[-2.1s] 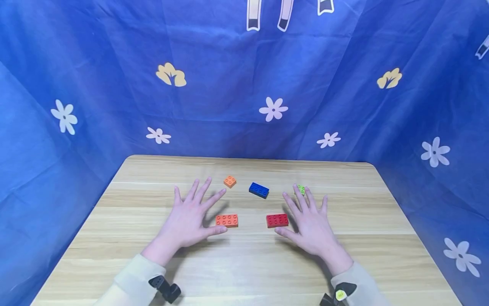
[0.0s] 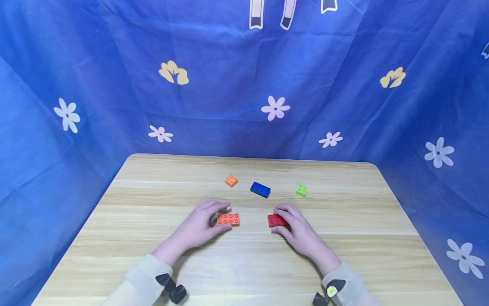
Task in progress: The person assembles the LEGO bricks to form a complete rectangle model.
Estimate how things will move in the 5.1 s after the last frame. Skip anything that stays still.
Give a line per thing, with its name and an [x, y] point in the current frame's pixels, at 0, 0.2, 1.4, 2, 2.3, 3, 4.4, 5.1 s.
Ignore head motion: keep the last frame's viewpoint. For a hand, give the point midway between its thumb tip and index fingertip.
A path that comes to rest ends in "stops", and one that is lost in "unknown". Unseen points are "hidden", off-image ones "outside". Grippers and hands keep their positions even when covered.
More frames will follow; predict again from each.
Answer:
long orange brick: [228, 219] [229, 219] [235, 215] [242, 215] stops
long red brick: [278, 220] [278, 220] [273, 216] [268, 215] stops
left hand: [218, 216] [217, 218] [224, 216] [230, 215] stops
right hand: [260, 220] [260, 220] [254, 217] [249, 216] [248, 216] [246, 216] [249, 191] [251, 190]

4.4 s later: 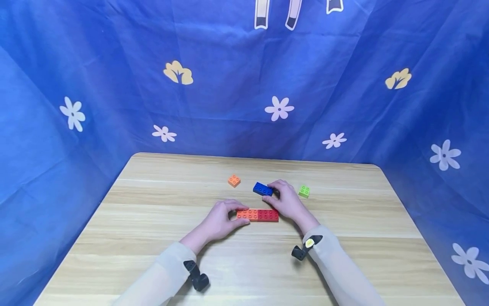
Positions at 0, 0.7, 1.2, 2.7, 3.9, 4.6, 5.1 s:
long blue brick: [263, 190] [265, 189] [263, 193] [259, 211] stops
right hand: [252, 191] [254, 190] [252, 194] [248, 211] stops

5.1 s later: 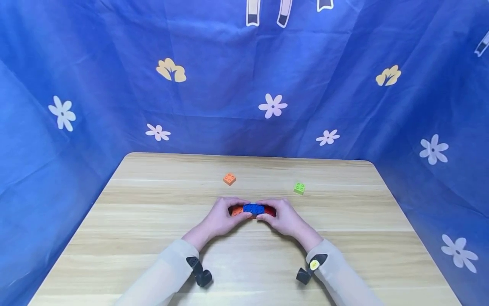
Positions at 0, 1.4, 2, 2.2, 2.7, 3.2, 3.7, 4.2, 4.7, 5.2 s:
small green brick: [300, 188] [300, 188] [300, 187] [300, 187] [296, 188] [286, 196] [274, 204] [269, 207] stops
right hand: [242, 211] [282, 183] [285, 186] [285, 187] [282, 188] [271, 197] [259, 207] [254, 208] stops

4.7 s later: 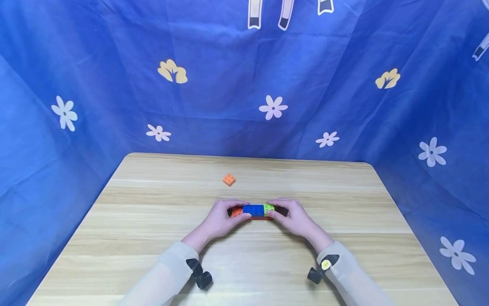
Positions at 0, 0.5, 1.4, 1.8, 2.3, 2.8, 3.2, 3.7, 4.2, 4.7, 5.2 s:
small orange brick: [229, 179] [229, 179] [229, 179] [229, 178] [227, 178] [223, 180] [229, 189] [235, 200] [237, 207] stops
left hand: [238, 211] [238, 210] [224, 183] [221, 176] [218, 178] [214, 180] [220, 189] [227, 201] [228, 208] stops

